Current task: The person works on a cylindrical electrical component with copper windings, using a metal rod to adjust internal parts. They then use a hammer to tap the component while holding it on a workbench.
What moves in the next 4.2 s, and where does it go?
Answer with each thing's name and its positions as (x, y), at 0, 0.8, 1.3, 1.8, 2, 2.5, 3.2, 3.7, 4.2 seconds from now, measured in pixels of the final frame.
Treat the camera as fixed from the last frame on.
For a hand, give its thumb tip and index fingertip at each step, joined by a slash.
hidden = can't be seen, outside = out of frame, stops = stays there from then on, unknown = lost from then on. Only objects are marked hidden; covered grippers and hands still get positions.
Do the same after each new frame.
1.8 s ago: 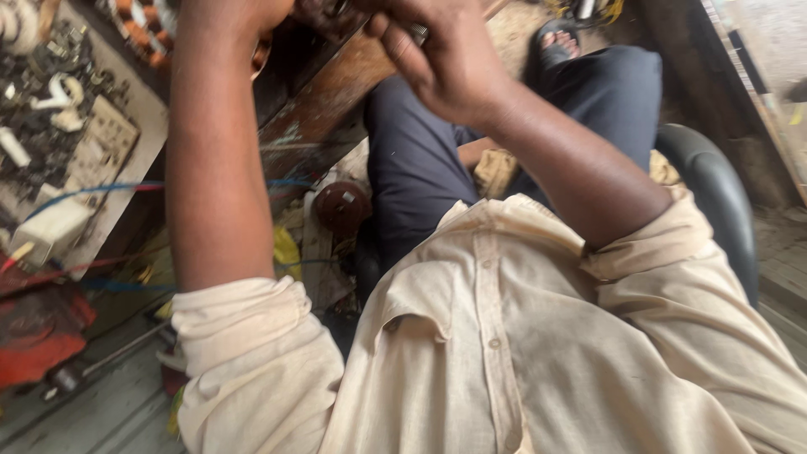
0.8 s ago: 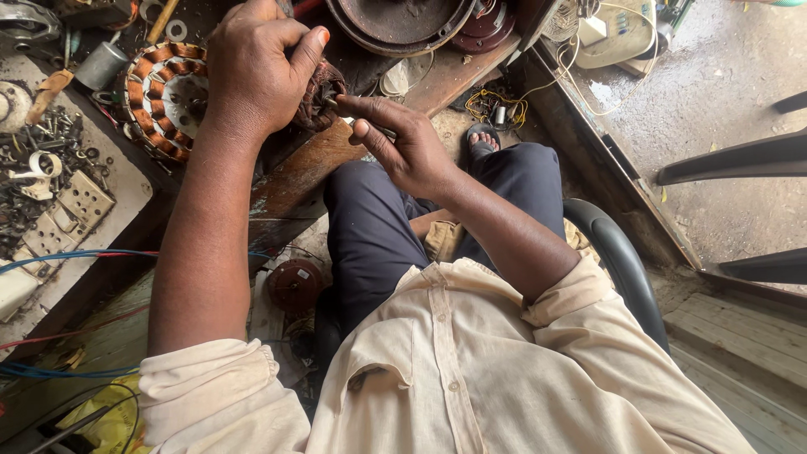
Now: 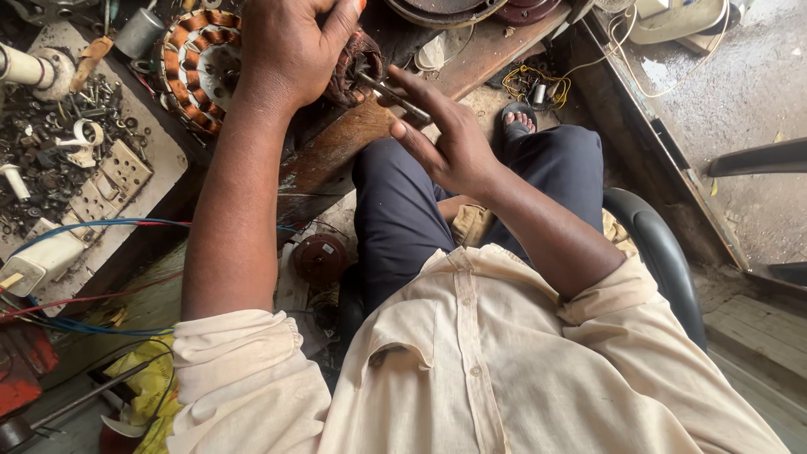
motor stator with copper windings: (351, 68) (358, 72) (349, 66) (356, 68) (351, 63) (360, 54) hidden hidden hidden
left hand: outside/(338, 35) (377, 17)/(345, 23) (375, 20)/outside (379, 14)/outside (379, 13)/outside (393, 7)/outside (423, 51)/(372, 37) (378, 75)/outside (385, 69)/outside
right hand: (393, 130)/(396, 68) (460, 178)/(462, 160) (460, 182)/(462, 166) (463, 181)/(462, 166) (463, 181)/(461, 167) (453, 187)/(451, 169) (452, 194)/(451, 178) (447, 199)/(447, 189) (461, 151)/(466, 119)

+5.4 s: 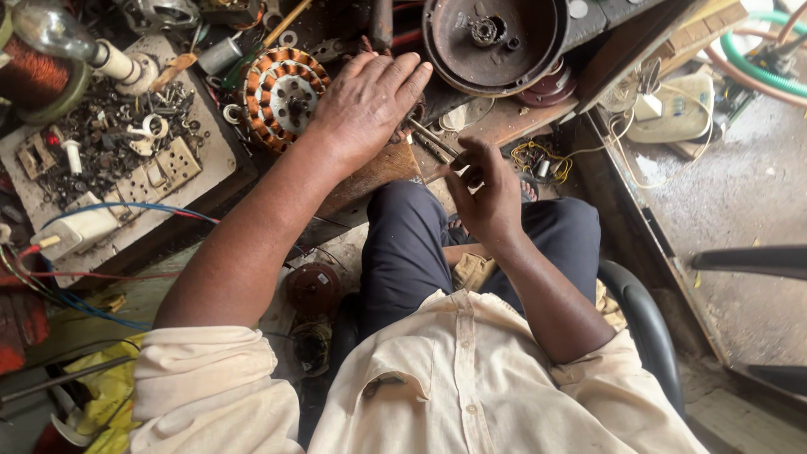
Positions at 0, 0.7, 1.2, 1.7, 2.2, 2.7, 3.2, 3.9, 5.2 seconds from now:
motor stator with copper windings: (391, 113) (399, 111) (399, 110) (393, 100) (391, 92) (382, 76) (383, 80) (389, 93) (387, 94)
dark-handled hammer: (382, 23) (382, 23) (382, 23) (382, 23) (382, 23) outside (314, 8) stops
left hand: (391, 96)/(426, 57) (389, 103)/(427, 64) (387, 146)/(425, 62) (416, 132)/(406, 83) (423, 138)/(403, 83) (404, 110)/(398, 79) (401, 109)/(401, 74) (420, 126)/(399, 76) (416, 123)/(397, 75)
right hand: (448, 165)/(461, 151) (450, 161)/(460, 147) (474, 223)/(486, 203) (467, 220)/(474, 208) (497, 158)/(505, 138) (383, 21)/(355, 11) outside (466, 237)/(476, 213) (468, 124)/(466, 135)

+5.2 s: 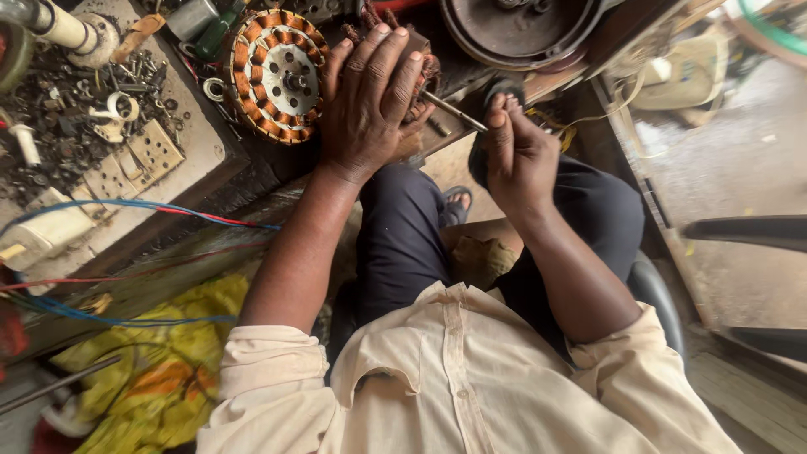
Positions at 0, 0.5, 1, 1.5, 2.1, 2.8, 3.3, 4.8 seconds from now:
motor stator with copper windings: (401, 73) (406, 69) (407, 68) (409, 60) stops
metal rod (rotor shaft): (455, 112) (454, 117) (461, 105) (463, 86) (469, 91) (468, 81) (472, 83) (460, 86)
right hand: (497, 111)/(490, 121) (471, 140)/(477, 167) (487, 116)/(487, 144) (491, 90)/(494, 119) (481, 107)/(501, 118) (487, 101)/(511, 123) (486, 107)/(502, 109) (476, 108)/(494, 121)

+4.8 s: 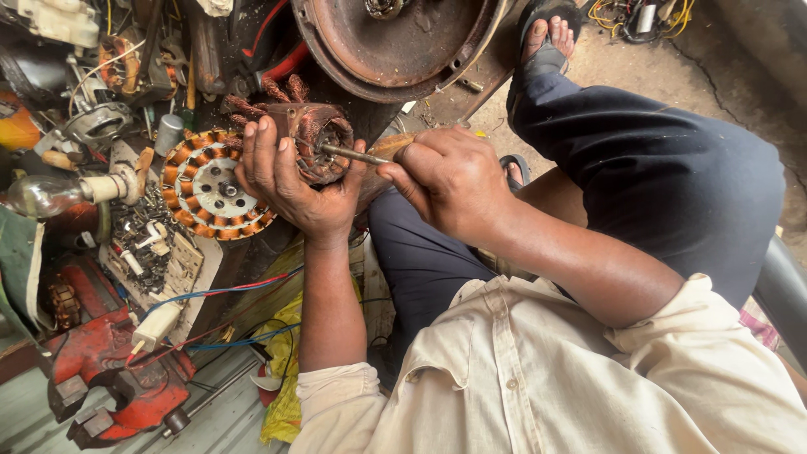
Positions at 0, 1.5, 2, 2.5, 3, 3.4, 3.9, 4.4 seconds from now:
right hand: (383, 173)/(415, 175) (380, 178)/(430, 170) (383, 173)/(422, 174) (378, 182)/(410, 157) (379, 165)/(391, 149) (384, 164)/(417, 163) (389, 165)/(406, 155) (387, 167)/(408, 157)

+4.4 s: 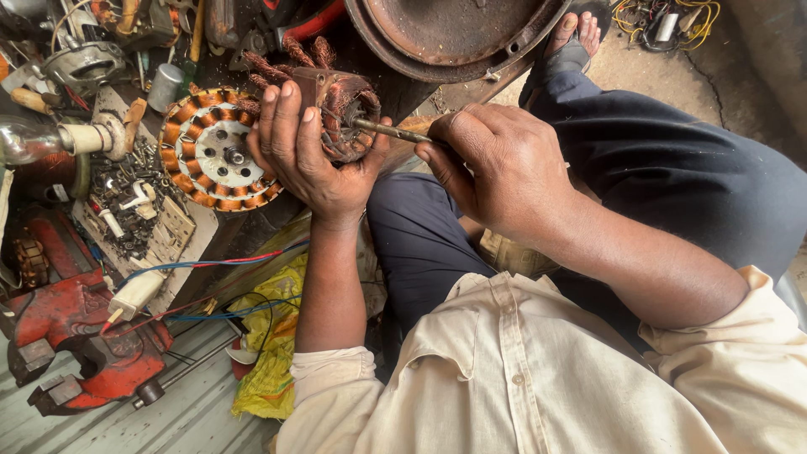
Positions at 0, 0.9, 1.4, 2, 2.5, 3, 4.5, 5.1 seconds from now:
right hand: (419, 152)/(442, 144) (417, 155)/(439, 144) (410, 163)/(454, 154) (411, 151)/(444, 152) (428, 155)/(470, 158) (421, 153)/(464, 157) (415, 146)/(450, 153) (419, 154)/(447, 147)

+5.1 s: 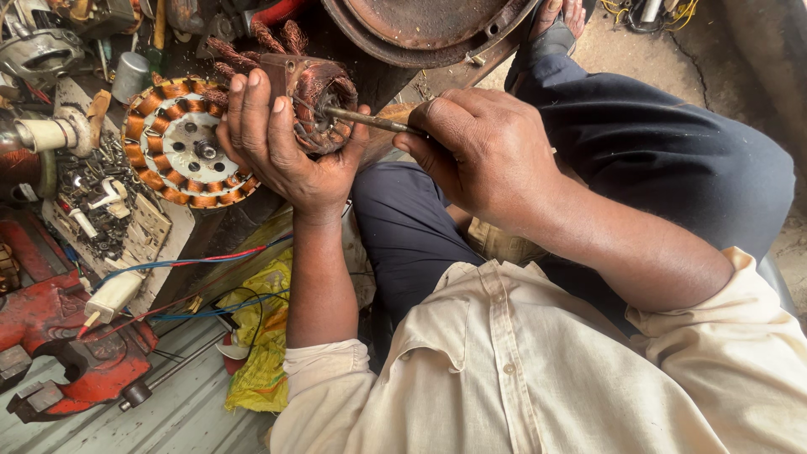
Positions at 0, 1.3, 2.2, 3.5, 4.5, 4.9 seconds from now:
motor stator with copper windings: (306, 102) (310, 108) (286, 109) (293, 110) (305, 120) (308, 122)
metal rod (rotor shaft): (371, 121) (374, 130) (342, 159) (341, 170) (379, 142) (374, 146)
left hand: (365, 117)/(286, 102) (328, 158)/(282, 56) (326, 127)/(240, 128) (330, 124)/(227, 117) (352, 152)/(247, 85) (366, 153)/(245, 96)
right hand: (399, 144)/(427, 136) (409, 157)/(431, 136) (388, 210)/(385, 170) (405, 232)/(371, 210) (415, 182)/(412, 150) (408, 203)/(400, 160)

